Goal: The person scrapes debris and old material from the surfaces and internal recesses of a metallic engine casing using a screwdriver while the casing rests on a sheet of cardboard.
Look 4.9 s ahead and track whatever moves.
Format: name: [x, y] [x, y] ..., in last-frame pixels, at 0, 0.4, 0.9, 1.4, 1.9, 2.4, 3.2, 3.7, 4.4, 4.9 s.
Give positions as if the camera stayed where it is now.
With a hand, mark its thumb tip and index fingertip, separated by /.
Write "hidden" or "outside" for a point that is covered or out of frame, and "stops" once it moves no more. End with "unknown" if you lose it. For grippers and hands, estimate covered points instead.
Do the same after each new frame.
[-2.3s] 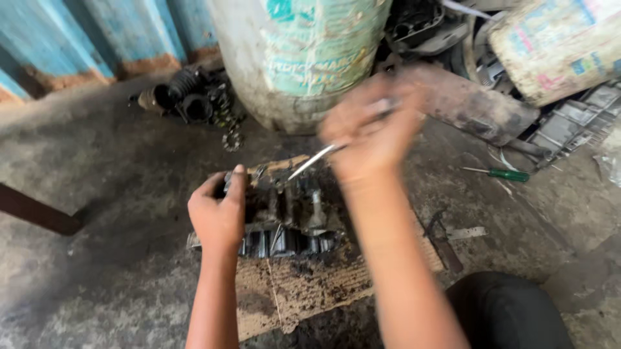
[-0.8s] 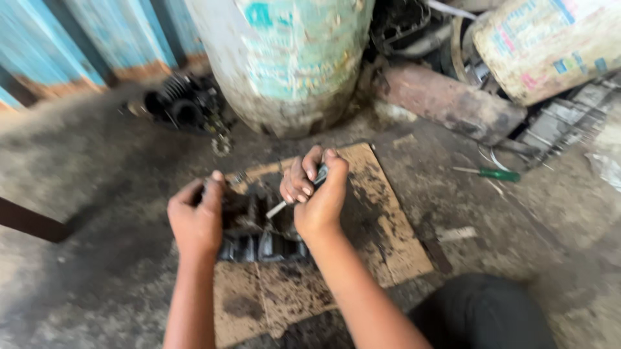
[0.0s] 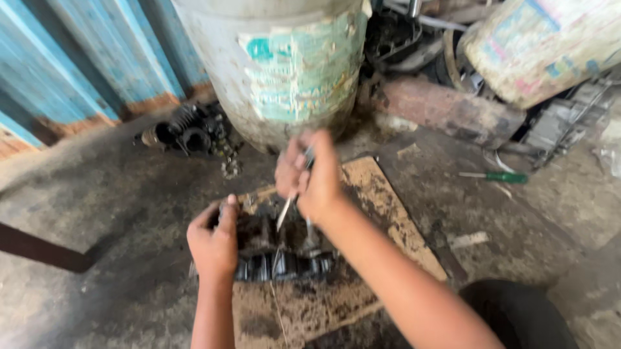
screwdriver with dark green handle: [296, 186] [283, 202] [320, 174] [307, 202] [312, 219] [339, 182] [362, 194] [350, 204] [336, 215] [338, 220]
grimy metal engine casing: [277, 240] [269, 240] [269, 244] [268, 239] [265, 242] [265, 238] [262, 247] [266, 245] stops
right hand: [309, 129]/[311, 159] [290, 138]/[289, 167] [332, 128]/[332, 156] [324, 139]/[321, 165] [300, 160]/[305, 186] [360, 145]/[351, 179] [385, 160]/[369, 194] [379, 167]/[364, 195] [370, 183]/[353, 211] [372, 195]/[355, 222]

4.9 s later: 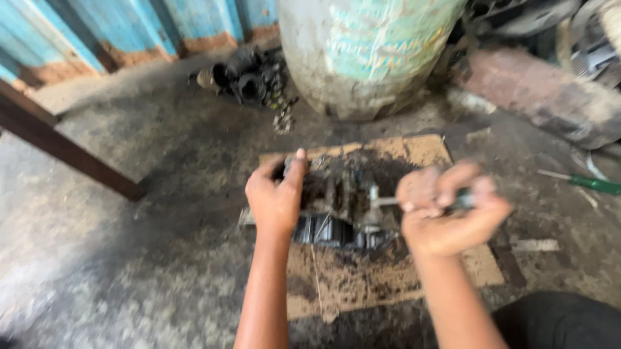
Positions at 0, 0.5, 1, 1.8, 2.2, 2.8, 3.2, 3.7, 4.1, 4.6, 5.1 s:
screwdriver with dark green handle: [427, 201] [423, 192] [429, 198] [508, 155] [479, 210] [447, 182] [419, 169] [488, 202] [459, 202] [445, 188] [441, 212]
right hand: [482, 179]/[449, 207] [474, 162]/[444, 189] [472, 176]/[446, 202] [543, 104]/[501, 147] [460, 202]/[461, 182] [440, 148]/[433, 122] [439, 127]/[427, 163] [455, 170]/[449, 204] [475, 182]/[457, 212] [484, 154]/[454, 195] [472, 190]/[447, 218]

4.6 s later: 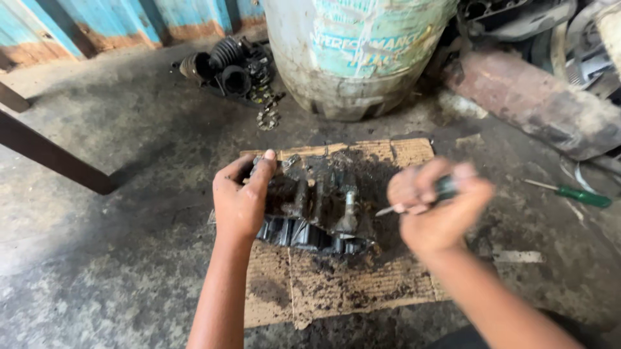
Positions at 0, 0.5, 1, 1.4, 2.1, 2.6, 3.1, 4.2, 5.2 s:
screwdriver with dark green handle: [425, 196] [419, 222] [407, 196] [451, 209] [414, 211] [404, 192] [422, 201] [446, 214] [442, 208]
left hand: [270, 153]/[270, 170] [269, 155]/[269, 168] [269, 158]/[272, 168] [267, 158]/[269, 170] [269, 152]/[272, 164] [268, 149]/[271, 160] [265, 153]/[264, 164] [265, 145]/[265, 163] [266, 149]/[261, 159]
right hand: [467, 161]/[435, 204] [452, 200]/[426, 229] [456, 159]/[443, 185] [513, 190]/[482, 214] [499, 192]/[474, 216] [467, 158]/[451, 186] [484, 179]/[465, 200] [517, 188]/[496, 215] [503, 183]/[488, 205]

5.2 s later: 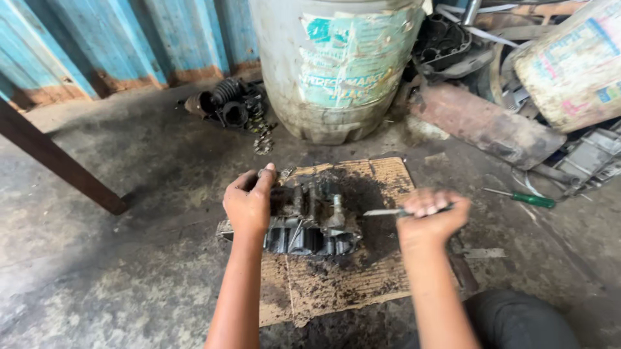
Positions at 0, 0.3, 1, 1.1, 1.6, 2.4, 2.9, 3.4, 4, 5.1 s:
screwdriver with dark green handle: [409, 211] [419, 182] [398, 191] [380, 192] [349, 155] [336, 167] [356, 156] [337, 183] [454, 168] [339, 193]
left hand: [269, 166]/[263, 176] [273, 168]/[280, 174] [273, 173]/[270, 176] [275, 176]/[277, 182] [276, 176]/[277, 183] [278, 171]/[287, 178] [276, 175]/[283, 181] [280, 173]/[280, 173] [273, 176]/[286, 177] [273, 174]/[284, 185]
right hand: [452, 189]/[443, 206] [456, 143]/[445, 168] [439, 153]/[423, 183] [422, 148]/[411, 183] [370, 112]/[372, 137] [364, 117]/[365, 143] [394, 120]/[386, 140] [379, 127]/[376, 153] [502, 125]/[497, 158] [373, 159]/[359, 185]

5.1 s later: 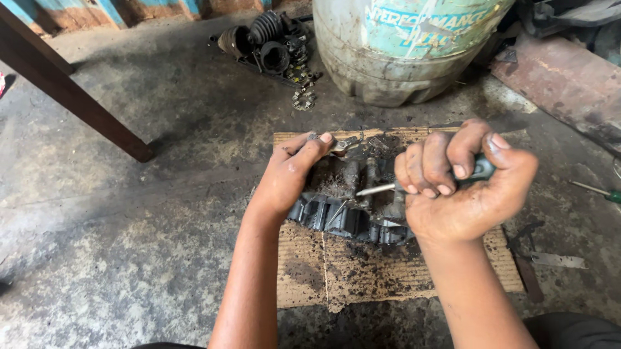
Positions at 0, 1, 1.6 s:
screwdriver with dark green handle: [432, 179] [378, 207] [474, 215]
grimy metal engine casing: [342, 201] [332, 192] [345, 198]
right hand: [504, 137]/[467, 173] [512, 186]/[473, 211] [549, 214]/[492, 233]

